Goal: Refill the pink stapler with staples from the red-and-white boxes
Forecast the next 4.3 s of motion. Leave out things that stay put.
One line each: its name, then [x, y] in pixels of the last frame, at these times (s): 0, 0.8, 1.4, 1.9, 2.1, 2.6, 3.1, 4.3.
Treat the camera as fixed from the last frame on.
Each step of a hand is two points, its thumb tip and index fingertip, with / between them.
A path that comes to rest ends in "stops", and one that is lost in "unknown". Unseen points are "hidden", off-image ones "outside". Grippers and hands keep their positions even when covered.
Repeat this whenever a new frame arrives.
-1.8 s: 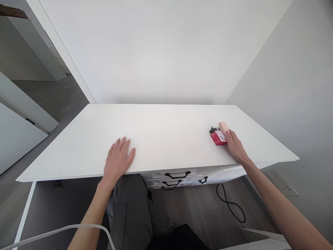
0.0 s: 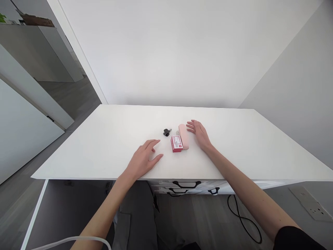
bunch of black keys: [167, 132] [167, 132] [167, 132] [167, 132] [167, 132] [167, 132] [167, 132] [128, 125]
red-and-white staple box: [177, 142] [151, 134] [121, 129] [110, 133] [103, 141] [93, 147] [106, 143] [111, 140]
red-and-white staple box: [177, 147] [153, 137] [123, 133] [113, 137] [107, 144] [104, 145] [114, 139] [118, 135]
red-and-white staple box: [176, 150] [156, 139] [125, 135] [120, 138] [120, 138] [120, 138] [123, 135] hidden
left hand: [161, 154]/[160, 141] [157, 142]/[148, 126] [130, 135]/[115, 121] [119, 139]/[104, 125] [113, 145]/[98, 133] [100, 151]/[87, 138] [112, 148]/[100, 137] [136, 130]/[134, 125]
right hand: [196, 120]/[190, 120] [191, 117]/[187, 121] [190, 117]/[186, 121] [189, 118]/[186, 122] [189, 118]/[186, 122] [189, 119]/[186, 122] [188, 119]/[185, 123] [178, 127]/[175, 123]

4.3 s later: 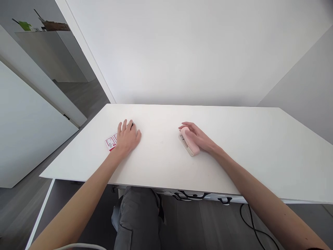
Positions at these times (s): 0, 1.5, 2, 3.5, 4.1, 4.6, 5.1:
pink stapler: [189, 141] [182, 134] [183, 134] [181, 139] [181, 139] [183, 137] [186, 135]
left hand: [139, 132]/[139, 125] [181, 138]/[178, 138] [182, 143]/[178, 140] [181, 141]/[183, 142] [179, 135]/[177, 137] [160, 120]/[162, 126] [161, 122]/[161, 126]
right hand: [185, 130]/[182, 125] [181, 135]/[179, 132] [183, 134]/[179, 130] [184, 138]/[177, 134] [185, 137]/[179, 133] [184, 134]/[180, 129] [189, 128]/[186, 124]

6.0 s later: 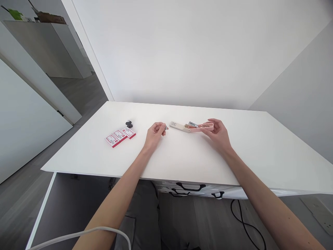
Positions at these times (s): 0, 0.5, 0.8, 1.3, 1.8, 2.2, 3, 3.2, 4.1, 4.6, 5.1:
red-and-white staple box: [129, 133] [129, 133] [129, 133] [129, 133] [129, 133] [129, 133] [150, 144] [150, 144] [160, 150] [168, 156] [168, 157]
strip of metal staples: [166, 128] [168, 139] [170, 141] [167, 138] [168, 133] [168, 133] [164, 136] [161, 137] [165, 135] [158, 147] hidden
left hand: [166, 124]/[165, 127] [169, 134]/[167, 137] [171, 137]/[167, 138] [166, 135]/[159, 135] [138, 135]/[133, 128] [135, 136]/[127, 127] [152, 148]/[148, 142] [153, 149]/[149, 142] [152, 144]/[148, 139] [154, 146]/[155, 140] [156, 148]/[157, 141]
right hand: [202, 129]/[208, 121] [202, 135]/[207, 129] [201, 135]/[207, 128] [166, 139]/[167, 137] [168, 135]/[168, 135] [168, 135]/[168, 134] [166, 138]/[163, 138] [165, 140]/[162, 141] [164, 138]/[164, 137] [159, 152]/[158, 150] [159, 155]/[160, 149]

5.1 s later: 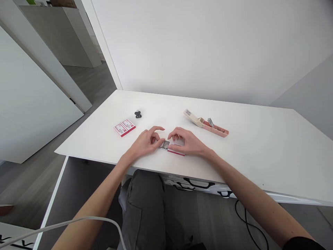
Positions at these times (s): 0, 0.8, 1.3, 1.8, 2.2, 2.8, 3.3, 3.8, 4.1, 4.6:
red-and-white staple box: [176, 149] [174, 147] [174, 146] [173, 144] [162, 138] [157, 139] [130, 137] stops
left hand: [165, 139]/[166, 132] [167, 143]/[171, 134] [165, 147]/[166, 138] [170, 149]/[167, 141] [161, 144]/[157, 135] [156, 143]/[152, 135] [129, 142]/[124, 135] [130, 142]/[123, 137] [131, 140]/[120, 132] [151, 147]/[149, 143]
right hand: [168, 147]/[169, 141] [168, 153]/[168, 140] [168, 149]/[169, 138] [179, 123]/[179, 128] [174, 132]/[175, 133] [173, 135]/[175, 133] [174, 136]/[175, 133] [179, 139]/[179, 137] [209, 150]/[208, 149] [221, 134]/[223, 130]

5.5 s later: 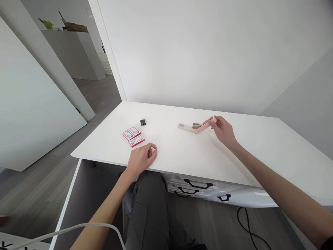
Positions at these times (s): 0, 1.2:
pink stapler: [198, 128] [149, 124]
right hand: [209, 120]/[209, 120] [151, 123]/[147, 118]

